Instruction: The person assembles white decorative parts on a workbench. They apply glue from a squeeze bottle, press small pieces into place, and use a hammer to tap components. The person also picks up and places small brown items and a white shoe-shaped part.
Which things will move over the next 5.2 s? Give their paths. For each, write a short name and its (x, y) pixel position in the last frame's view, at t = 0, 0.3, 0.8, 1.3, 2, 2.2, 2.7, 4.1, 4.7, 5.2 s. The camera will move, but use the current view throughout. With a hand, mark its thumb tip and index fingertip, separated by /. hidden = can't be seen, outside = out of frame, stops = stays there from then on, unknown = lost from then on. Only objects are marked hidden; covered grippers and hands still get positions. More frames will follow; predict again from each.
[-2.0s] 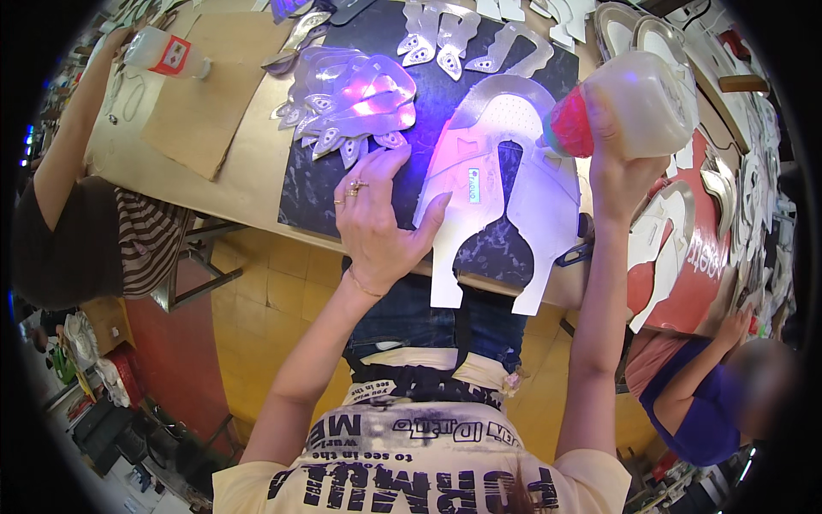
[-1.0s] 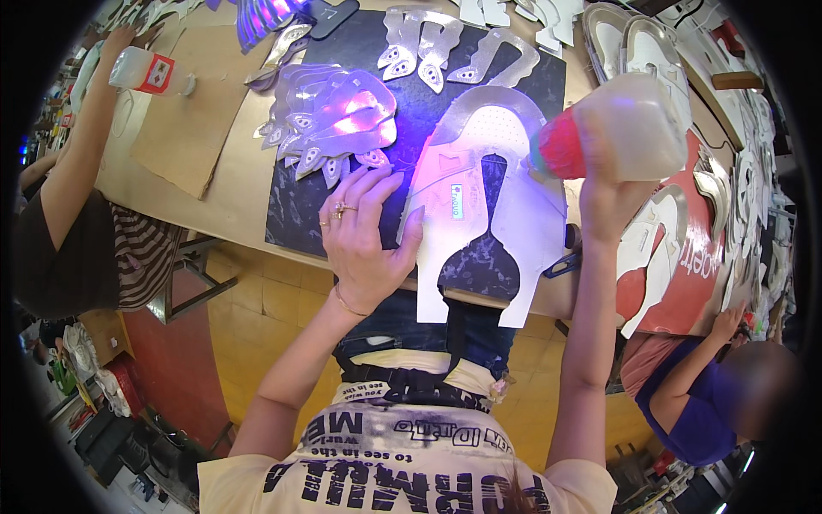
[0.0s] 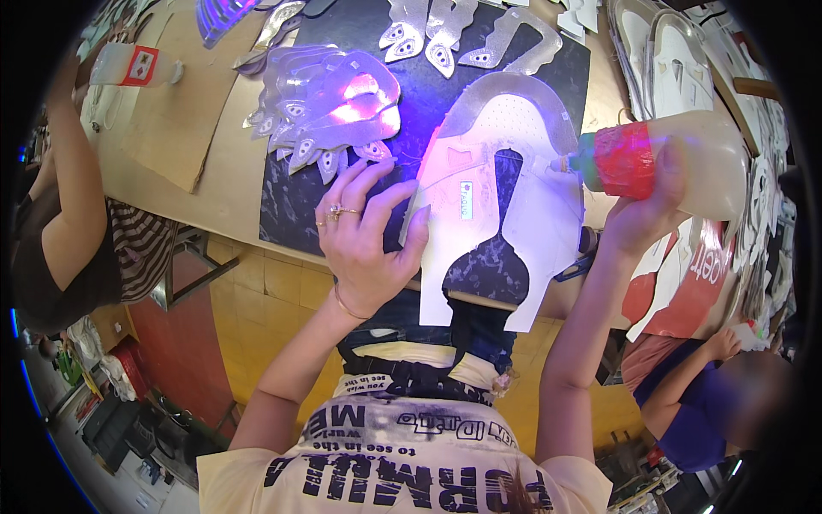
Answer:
glue squeeze bottle with red tape: (658, 162) (639, 147) (617, 156) (611, 186) (605, 232) (609, 247) (623, 157) (599, 188) (608, 135) (563, 113)
left hand: (417, 209)/(405, 184) (417, 210)/(410, 189) (417, 209)/(410, 188) (417, 207)/(392, 169) (413, 207)/(371, 166) (413, 208)/(371, 168) (412, 213)/(372, 178) (411, 211)/(378, 175) (411, 208)/(384, 167) (415, 208)/(390, 168)
right hand: (662, 140)/(681, 127) (608, 125)/(643, 109) (546, 146)/(599, 115) (550, 172)/(586, 148) (551, 229)/(590, 193) (566, 240)/(607, 204) (593, 133)/(638, 118) (549, 184)/(580, 159) (567, 121)/(594, 111) (532, 107)/(552, 96)

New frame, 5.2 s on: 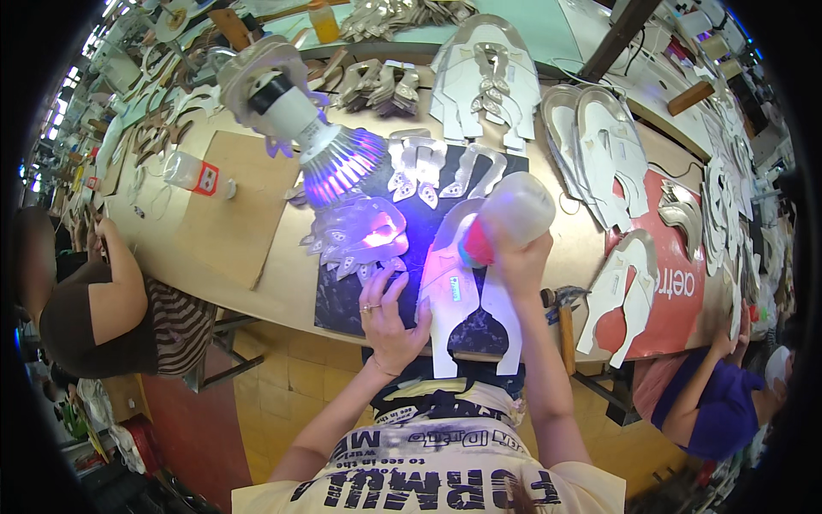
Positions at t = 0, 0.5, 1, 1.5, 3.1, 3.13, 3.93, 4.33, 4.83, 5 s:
glue squeeze bottle with red tape: (507, 218) (590, 206) (570, 207) stops
silver U-shaped eyelet piece: hidden hidden hidden hidden (486, 323) (489, 322) (546, 342) (506, 393) (481, 346) (477, 313)
left hand: (423, 300)/(403, 275) (417, 298)/(396, 273) (315, 209)/(312, 192) (330, 211)/(321, 190) (481, 331)/(436, 211) (486, 332)/(441, 212) (428, 263)/(421, 260) (432, 252)/(421, 215) (454, 349)/(463, 321) (455, 321)/(455, 301)
right hand: (486, 221)/(501, 207) (570, 202)/(609, 178) (448, 215)/(458, 183) (365, 232)/(353, 215) (519, 253)/(519, 230) (521, 261)/(516, 236) (563, 357)/(564, 340) (527, 405)/(520, 391) (494, 341)/(495, 326) (489, 309)/(491, 301)

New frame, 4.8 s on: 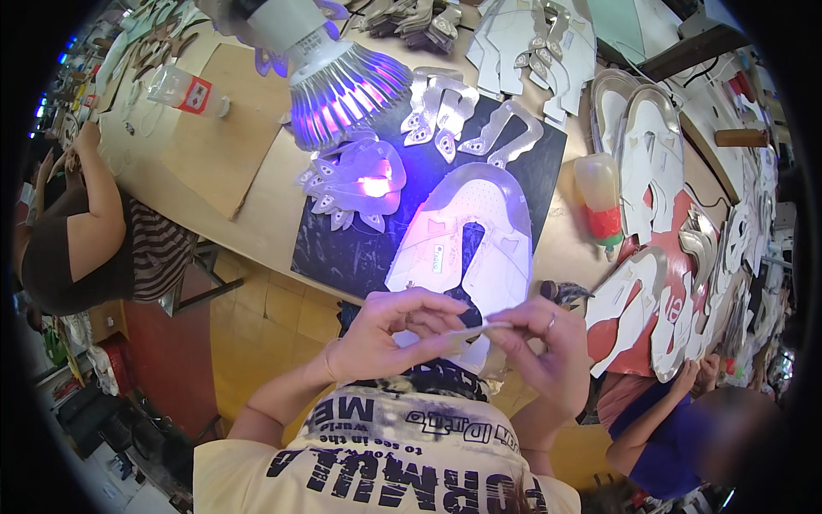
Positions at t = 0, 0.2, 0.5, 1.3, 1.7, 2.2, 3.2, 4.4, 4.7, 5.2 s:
white shoe upper with silver toe: (467, 251) (467, 251) (467, 251) (467, 251) (467, 251) (468, 246) (449, 258) stops
silver U-shaped eyelet piece: (473, 334) (475, 291) (473, 274) (470, 251) (470, 250) (469, 248) (459, 259) stops
left hand: (442, 331)/(458, 300) (448, 294)/(453, 272) (462, 266)/(457, 236) (460, 234)/(448, 232) (461, 236)/(447, 230) (460, 234)/(447, 227) (445, 260)/(447, 228) (448, 271)/(452, 248) (440, 273)/(442, 251) (444, 270)/(444, 247)
right hand: (487, 333)/(493, 316) (488, 291)/(492, 281) (494, 260)/(500, 258) (490, 236)/(497, 236) (490, 235)/(498, 231) (483, 254)/(472, 223) (497, 270)/(485, 236) (483, 272)/(471, 231) (482, 266)/(462, 229) (481, 265)/(459, 229)

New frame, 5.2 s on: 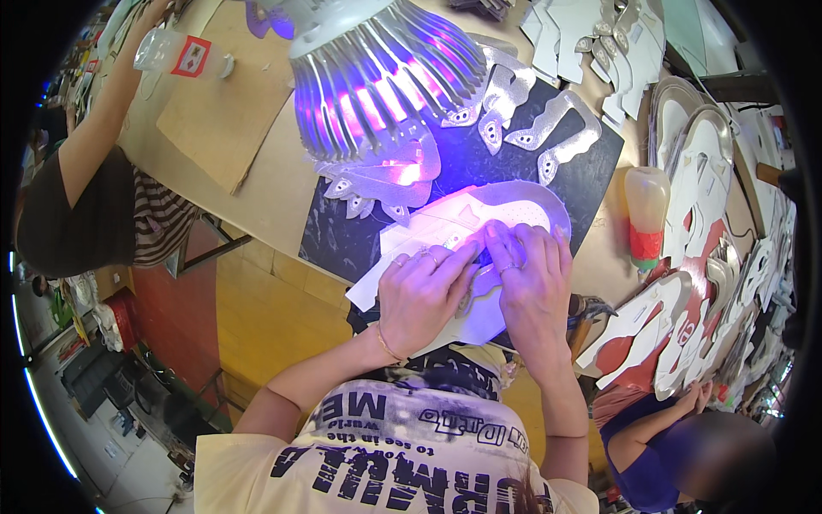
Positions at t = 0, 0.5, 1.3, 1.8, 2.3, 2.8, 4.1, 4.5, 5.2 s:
left hand: (470, 269)/(473, 245) (464, 294)/(467, 267) (433, 299)/(451, 277) (424, 304)/(447, 279) (423, 306)/(439, 282) (423, 303)/(439, 275) (429, 296)/(439, 266) (427, 297)/(432, 269) (405, 280)/(413, 251)
right hand: (511, 269)/(493, 226) (503, 269)/(483, 234) (505, 280)/(479, 246) (497, 291)/(472, 255) (493, 300)/(470, 262) (476, 311)/(457, 276) (468, 300)/(456, 266) (447, 307)/(449, 295) (471, 296)/(458, 276)

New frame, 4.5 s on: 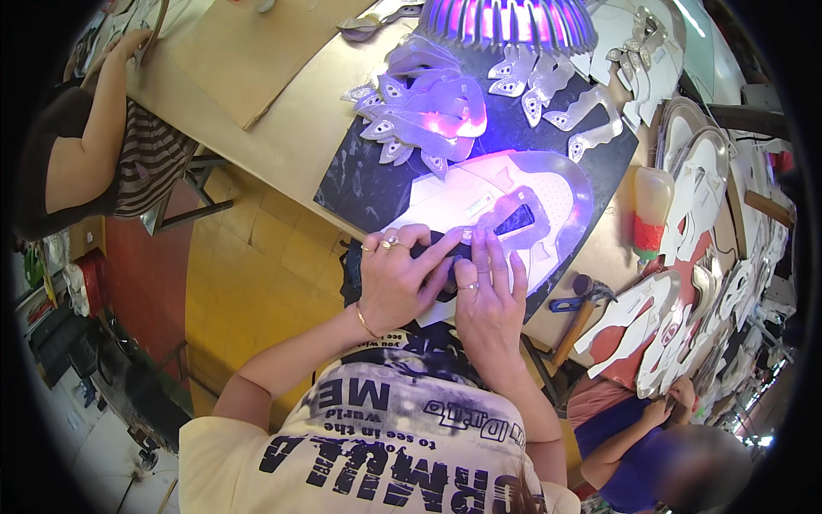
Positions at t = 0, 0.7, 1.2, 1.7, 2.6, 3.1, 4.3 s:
white shoe upper with silver toe: (496, 224) (497, 223) (498, 222) (500, 224) (494, 224) (495, 221) (530, 210)
silver U-shaped eyelet piece: (510, 218) (507, 218) (501, 228) (503, 229) (508, 223) (505, 219) (536, 196)
left hand: (437, 265)/(450, 234) (424, 241)/(443, 207) (461, 239)/(472, 203) (457, 247)/(474, 214) (420, 225)/(433, 213) (401, 203)/(406, 196) (452, 202)/(449, 141)
right hand: (462, 275)/(466, 262) (492, 262)/(483, 239) (520, 241)/(504, 206) (523, 258)/(508, 217) (490, 255)/(496, 211) (465, 266)/(457, 226) (579, 170)/(581, 144)

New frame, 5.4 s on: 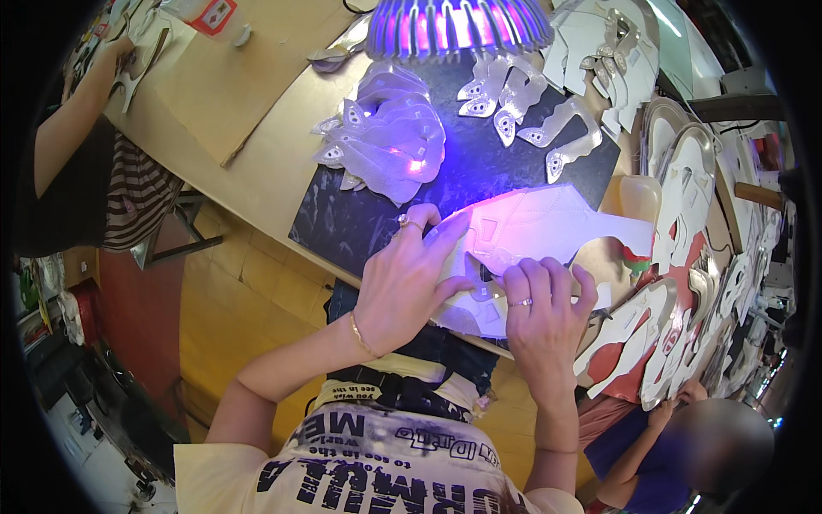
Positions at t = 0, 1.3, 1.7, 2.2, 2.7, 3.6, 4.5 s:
white shoe upper with silver toe: (520, 254) (509, 256) (513, 253) (511, 254) (513, 254) (509, 263) (510, 269)
left hand: (465, 284)/(463, 216) (466, 288)/(473, 247) (460, 289)/(465, 256) (451, 291)/(462, 263) (455, 290)/(479, 247) (451, 298)/(483, 261) (446, 293)/(487, 264)
right hand: (511, 287)/(512, 273) (486, 257)/(503, 257) (484, 255)/(501, 254) (499, 255)/(510, 249) (507, 254)/(522, 254) (504, 272)/(515, 259) (514, 275)/(543, 253)

